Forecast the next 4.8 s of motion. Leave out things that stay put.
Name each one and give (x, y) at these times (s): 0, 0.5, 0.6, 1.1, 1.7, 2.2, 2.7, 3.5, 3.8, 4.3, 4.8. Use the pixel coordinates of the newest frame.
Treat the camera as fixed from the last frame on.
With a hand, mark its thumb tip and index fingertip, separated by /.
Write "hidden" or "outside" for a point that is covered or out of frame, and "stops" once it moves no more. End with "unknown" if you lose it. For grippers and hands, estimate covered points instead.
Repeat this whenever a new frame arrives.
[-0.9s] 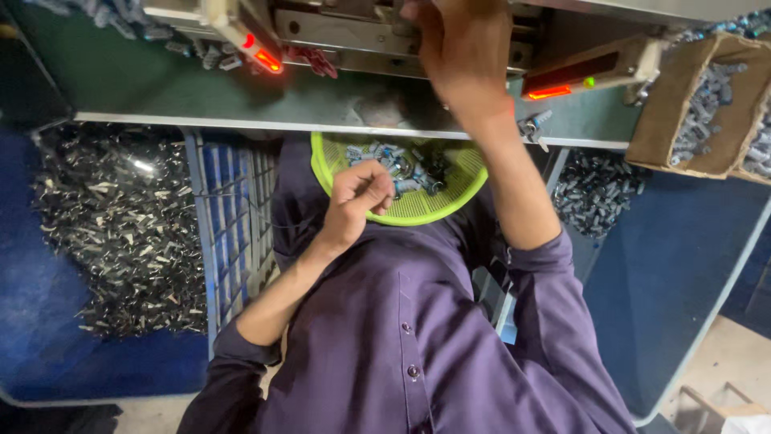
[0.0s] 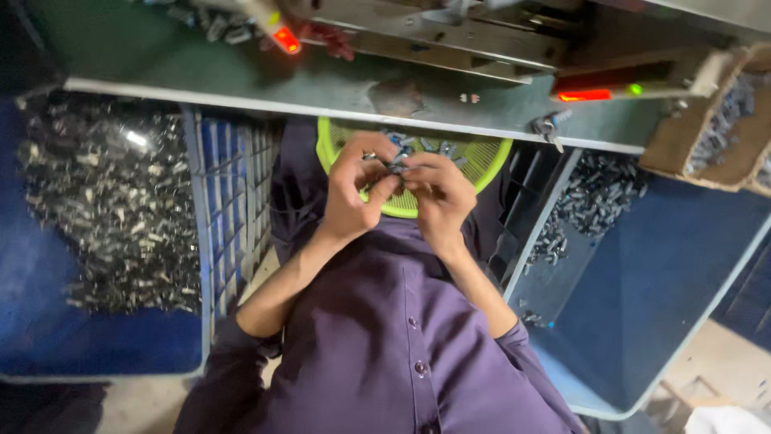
small grey and blue cylindrical part: (399, 165) (425, 155) (435, 150) hidden hidden hidden hidden hidden hidden hidden hidden
left hand: (398, 180)/(391, 161) (354, 202)/(361, 207) (254, 214)/(315, 227) (413, 227)/(415, 217) (520, 315)/(591, 327) (499, 350)/(539, 370) (505, 278)/(514, 275) (587, 207)/(587, 198) (566, 212)/(570, 204) (576, 222)/(583, 218) (450, 194)/(452, 184)
right hand: (411, 174)/(414, 169) (423, 158)/(441, 152) (435, 144)/(455, 134) (452, 23)/(442, 1) (628, 197)/(626, 195) (577, 196)/(587, 184) (596, 246)/(620, 226) (484, 267)/(496, 229) (449, 313)/(434, 298) (410, 316)/(365, 341) (455, 205)/(467, 199)

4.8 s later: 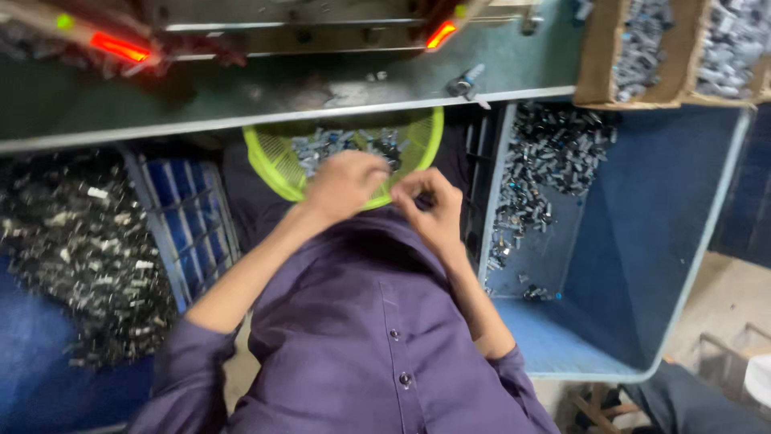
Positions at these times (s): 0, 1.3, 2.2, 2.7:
small grey and blue cylindrical part: hidden (364, 136) (302, 161) (334, 155)
left hand: (387, 181)/(389, 171) (292, 167)/(287, 158) (295, 166)/(284, 152) (309, 176)/(310, 158)
right hand: (388, 190)/(397, 181) (360, 133)/(378, 123) (318, 168)/(317, 155) (338, 155)/(357, 146)

